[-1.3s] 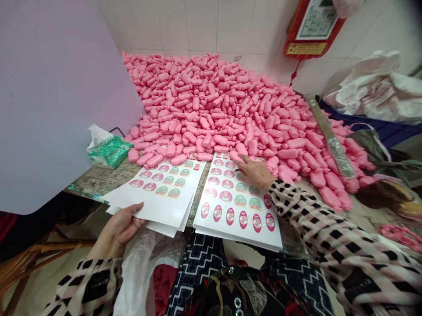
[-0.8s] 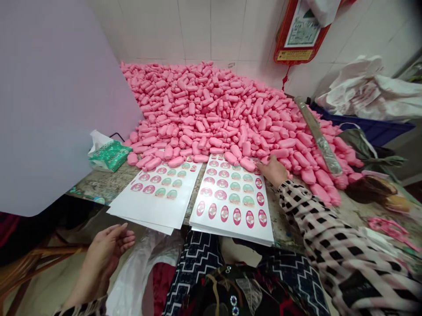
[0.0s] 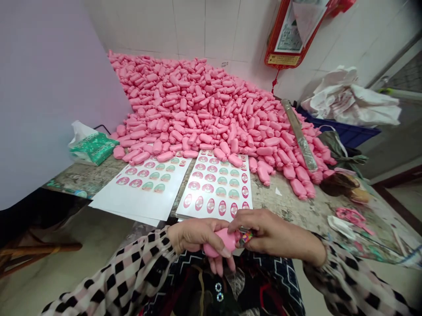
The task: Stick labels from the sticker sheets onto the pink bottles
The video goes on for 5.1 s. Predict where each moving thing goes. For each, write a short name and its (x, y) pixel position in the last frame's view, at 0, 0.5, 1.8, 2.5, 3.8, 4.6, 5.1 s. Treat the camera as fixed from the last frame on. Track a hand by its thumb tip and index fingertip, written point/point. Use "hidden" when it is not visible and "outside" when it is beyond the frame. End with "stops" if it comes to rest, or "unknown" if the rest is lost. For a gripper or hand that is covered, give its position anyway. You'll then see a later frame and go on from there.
pink bottle: (221, 243) (240, 182) hidden hidden (226, 187) (227, 194) (172, 253)
oval pink label: (245, 178) (245, 178) (245, 178) (243, 177) (227, 186) (228, 194) (173, 250)
left hand: (232, 260)/(242, 248) (244, 186)/(242, 185) (246, 185)/(241, 176) (247, 189)/(245, 173) (218, 166)/(233, 177) (237, 188)/(237, 184) (183, 262)/(187, 245)
right hand: (244, 248)/(227, 239) (255, 176)/(253, 176) (252, 177)/(250, 180) (248, 175)/(250, 178) (233, 183)/(235, 187) (239, 187)/(240, 186) (251, 185)/(252, 179)

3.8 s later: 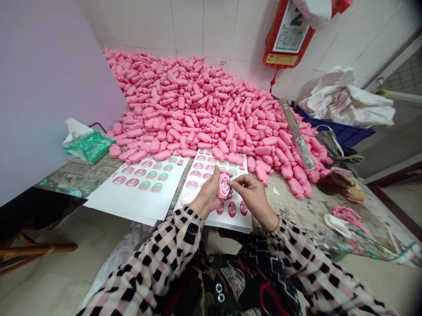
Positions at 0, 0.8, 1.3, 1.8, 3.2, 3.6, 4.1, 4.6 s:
pink bottle: (224, 186) (225, 193) (169, 253) hidden hidden hidden hidden hidden
pink bottle: (261, 173) (261, 173) (261, 173) (261, 173) (250, 205) (249, 206) stops
oval pink label: (225, 185) (226, 193) (170, 250) hidden hidden hidden hidden hidden
left hand: (216, 164)/(232, 176) (235, 187)/(235, 183) (181, 262)/(185, 244) (149, 292)/(151, 287) (248, 218)/(247, 200) (249, 218)/(247, 200) (247, 220)/(249, 203) (246, 221)/(250, 204)
right hand: (231, 182)/(232, 186) (237, 186)/(238, 185) (249, 184)/(250, 178) (266, 182)/(267, 174) (252, 188)/(251, 191) (251, 189)/(250, 191) (249, 189)/(250, 192) (247, 188)/(251, 192)

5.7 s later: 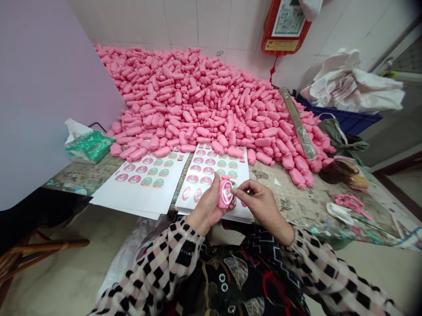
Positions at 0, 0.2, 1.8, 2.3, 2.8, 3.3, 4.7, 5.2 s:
pink bottle: (251, 156) (251, 156) (251, 153) (260, 160) (241, 206) (237, 222) (246, 225) (245, 225)
left hand: (218, 173)/(233, 184) (218, 173)/(233, 184) (155, 280)/(161, 269) unknown
right hand: (234, 190)/(238, 194) (233, 192)/(237, 195) (250, 159)/(254, 156) (266, 158)/(262, 156) (247, 195)/(243, 195) (256, 195)/(253, 196) (248, 196)/(253, 201) (249, 193)/(254, 197)

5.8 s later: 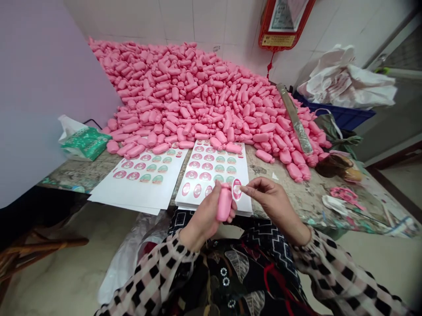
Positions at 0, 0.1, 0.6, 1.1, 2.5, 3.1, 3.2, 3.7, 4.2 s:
pink bottle: (265, 156) (265, 156) (265, 156) (265, 156) (254, 167) (224, 219) (230, 220) stops
oval pink label: (237, 190) (227, 197) (222, 200) (224, 205) hidden hidden hidden hidden hidden
left hand: (222, 185)/(234, 190) (217, 180)/(231, 187) (215, 180)/(230, 187) (233, 200)/(232, 191) (161, 254)/(163, 263) (228, 224)/(232, 214) (229, 223)/(236, 206) (230, 221)/(239, 205) (229, 222)/(239, 203)
right hand: (244, 189)/(247, 190) (235, 195)/(239, 196) (230, 199)/(233, 202) (235, 201)/(235, 204) (262, 167)/(261, 167) (244, 193)/(239, 191) (243, 193)/(240, 189) (242, 194)/(240, 195) (238, 195)/(238, 198)

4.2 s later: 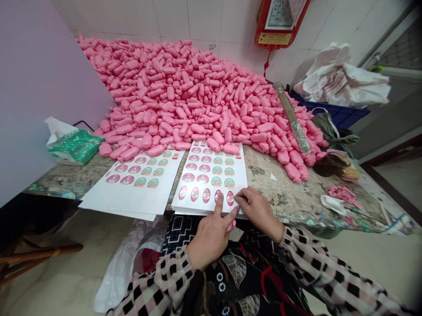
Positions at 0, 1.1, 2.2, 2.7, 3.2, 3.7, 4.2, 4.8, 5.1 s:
pink bottle: (231, 226) (212, 217) (210, 218) (171, 241) hidden hidden hidden hidden hidden
pink bottle: (231, 148) (231, 148) (231, 148) (231, 148) (231, 147) (200, 216) (215, 195) (210, 202) (210, 203)
oval pink label: (230, 197) (238, 182) (212, 213) hidden hidden hidden hidden hidden hidden
left hand: (228, 226)/(238, 206) (225, 214)/(222, 197) (226, 218)/(223, 203) (179, 241)/(179, 239) (154, 265)/(157, 265) (207, 207)/(207, 201) (216, 198)/(216, 199) (213, 208)/(211, 196) (212, 208)/(211, 195)
right hand: (236, 198)/(237, 201) (243, 183)/(247, 186) (224, 211)/(227, 207) (233, 186)/(234, 181) (233, 154)/(230, 147) (207, 224)/(202, 214) (237, 186)/(235, 186) (226, 193)/(227, 194) (226, 196)/(226, 199)

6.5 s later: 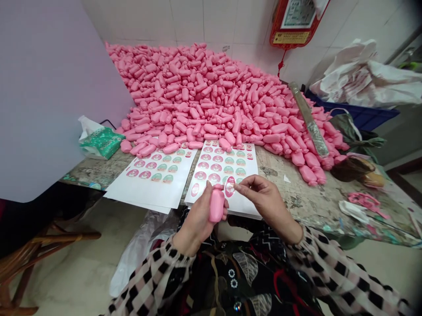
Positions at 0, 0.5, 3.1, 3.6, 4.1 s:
oval pink label: (229, 186) (221, 201) hidden hidden hidden
right hand: (238, 186)/(241, 188) (229, 201)/(233, 203) (252, 149)/(250, 141) (215, 141)/(214, 142) (220, 136)/(219, 136)

